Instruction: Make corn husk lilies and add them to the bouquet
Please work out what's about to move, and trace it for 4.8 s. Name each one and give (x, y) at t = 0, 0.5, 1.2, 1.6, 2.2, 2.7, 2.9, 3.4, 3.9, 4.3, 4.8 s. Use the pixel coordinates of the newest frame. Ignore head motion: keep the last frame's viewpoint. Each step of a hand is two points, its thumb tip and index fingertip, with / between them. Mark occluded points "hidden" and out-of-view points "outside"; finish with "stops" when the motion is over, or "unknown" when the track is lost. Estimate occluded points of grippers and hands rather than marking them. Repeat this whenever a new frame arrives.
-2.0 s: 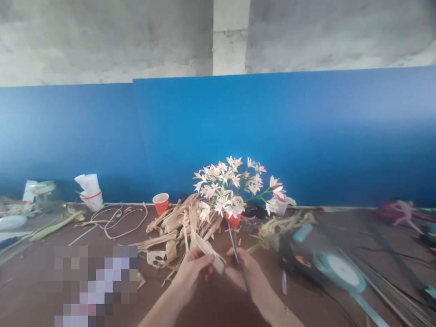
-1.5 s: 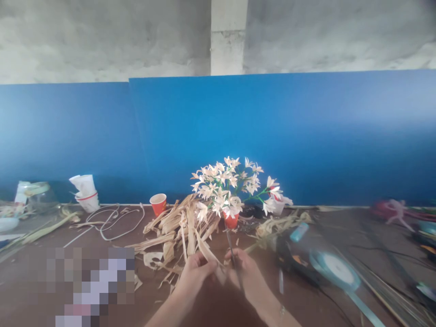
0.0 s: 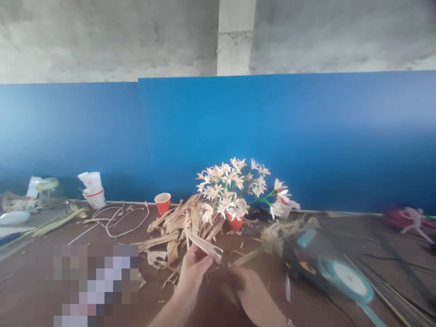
black-handled scissors: (228, 270) (229, 275) (231, 279) (232, 279) (230, 280) (230, 277) (230, 276) (228, 277) (229, 275) (227, 270) (227, 272)
left hand: (216, 255)/(211, 244) (215, 255)/(211, 244) (214, 257)/(210, 240) (214, 259)/(211, 241) (213, 267)/(213, 245) (215, 259)/(211, 261) (215, 261)/(210, 265) (214, 258)/(211, 264) (215, 258)/(211, 265) (215, 257)/(211, 264) (217, 255)/(212, 263)
right hand: (225, 290)/(222, 286) (219, 289)/(220, 289) (223, 290)/(221, 294) (225, 291)/(224, 298) (226, 301)/(225, 302) (224, 292)/(224, 294) (223, 291)/(222, 291) (225, 295)/(223, 296) (228, 291)/(227, 298) stops

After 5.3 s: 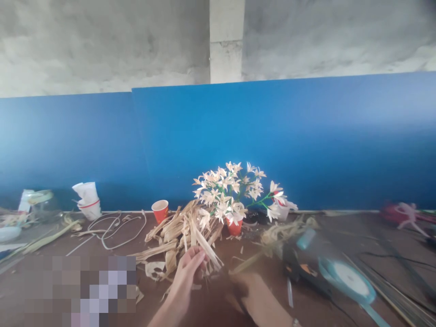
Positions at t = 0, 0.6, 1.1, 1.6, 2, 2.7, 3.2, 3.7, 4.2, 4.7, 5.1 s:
pale corn husk piece: (208, 250) (204, 252) (203, 250) (203, 251) (204, 253) (200, 249) (198, 245) (203, 247) (206, 251) (200, 253) (198, 255)
black-handled scissors: (229, 282) (229, 285) (230, 284) (231, 282) (231, 282) (230, 285) (230, 292) (231, 294) (234, 292) (235, 280) (230, 285)
left hand: (207, 251)/(206, 259) (205, 251)/(200, 259) (205, 251)/(202, 255) (206, 254)/(205, 254) (209, 255)/(207, 257) (204, 251)/(203, 249) (200, 248)/(198, 250) (206, 252)/(202, 255) (208, 254)/(205, 257) (205, 251)/(203, 252) (205, 254)/(203, 257)
right hand: (229, 299)/(228, 303) (228, 303)/(228, 307) (226, 295)/(230, 307) (226, 297)/(229, 301) (227, 299)/(227, 301) (227, 301)/(230, 304) (236, 312)/(232, 305) (233, 310)/(231, 307) (233, 313)/(234, 318) (239, 306)/(238, 305) (225, 309)/(227, 309)

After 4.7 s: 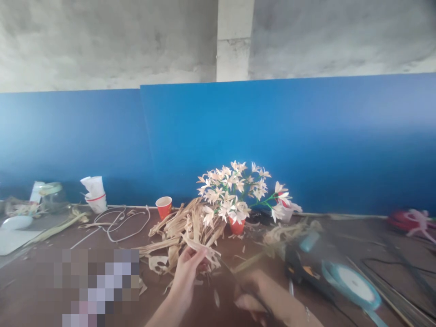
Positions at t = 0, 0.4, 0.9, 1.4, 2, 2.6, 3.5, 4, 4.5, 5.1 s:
pale corn husk piece: (202, 250) (200, 252) (209, 258) (209, 257) (214, 261) (219, 262) (202, 253) stops
black-handled scissors: (237, 279) (231, 283) (230, 282) (228, 280) (235, 276) (239, 271) (232, 282) (228, 289) stops
left hand: (208, 248)/(205, 249) (207, 252)/(206, 254) (219, 260)/(218, 263) (218, 258)/(219, 262) (234, 275)/(232, 277) (233, 269)/(230, 272) (208, 247)/(207, 256) stops
right hand: (240, 304)/(239, 304) (226, 306)/(228, 307) (218, 287)/(219, 293) (215, 286)/(220, 293) (222, 277)/(224, 282) (224, 276)/(223, 283) unknown

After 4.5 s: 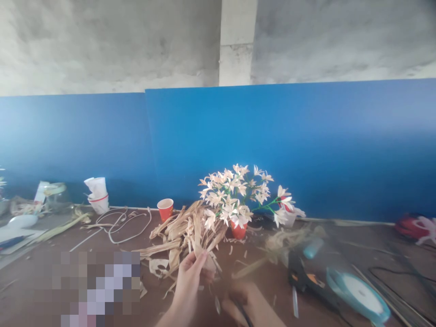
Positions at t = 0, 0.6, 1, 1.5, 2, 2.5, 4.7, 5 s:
right hand: (218, 303)/(223, 312) (220, 305)/(228, 316) (227, 311)/(230, 317) (234, 317)/(235, 323) stops

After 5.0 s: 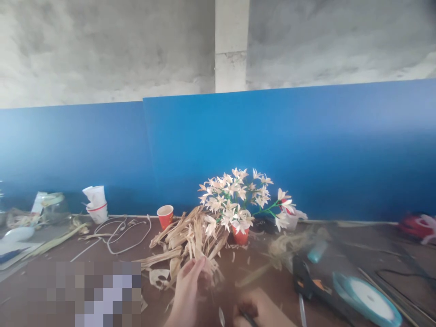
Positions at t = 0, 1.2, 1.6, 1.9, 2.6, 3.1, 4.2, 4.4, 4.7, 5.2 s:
pale corn husk piece: (204, 262) (212, 266) (212, 268) (212, 268) (216, 275) (211, 266) (208, 257) (212, 259) stops
black-handled scissors: hidden (236, 303) (239, 304) (240, 305) (246, 281) (241, 284) (233, 297) (235, 294) stops
left hand: (208, 258)/(206, 268) (214, 265)/(208, 278) (214, 266)/(210, 277) (216, 267)/(211, 275) (237, 284)/(232, 293) (213, 264)/(212, 269) (216, 266)/(212, 274) (220, 270)/(216, 277) stops

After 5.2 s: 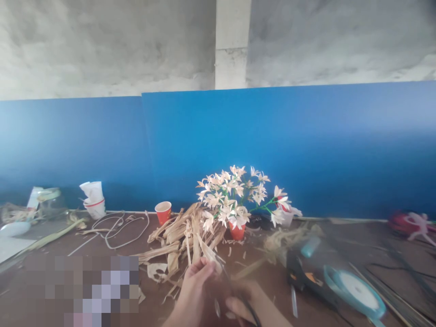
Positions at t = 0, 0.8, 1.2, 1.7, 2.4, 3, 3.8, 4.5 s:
black-handled scissors: (230, 282) (231, 285) (231, 284) (235, 290) (233, 295) stops
left hand: (216, 263)/(212, 269) (216, 262)/(212, 270) (215, 262)/(213, 269) (215, 264)/(211, 267) (208, 259)/(205, 261) (209, 261)/(209, 263) (209, 261)/(208, 263) (209, 257)/(205, 266)
right hand: (228, 301)/(225, 307) (225, 304)/(227, 310) (225, 302)/(228, 313) (230, 307)/(230, 310) (229, 314)/(230, 318) (231, 314)/(231, 318) (231, 312)/(234, 319) (238, 319)/(235, 323)

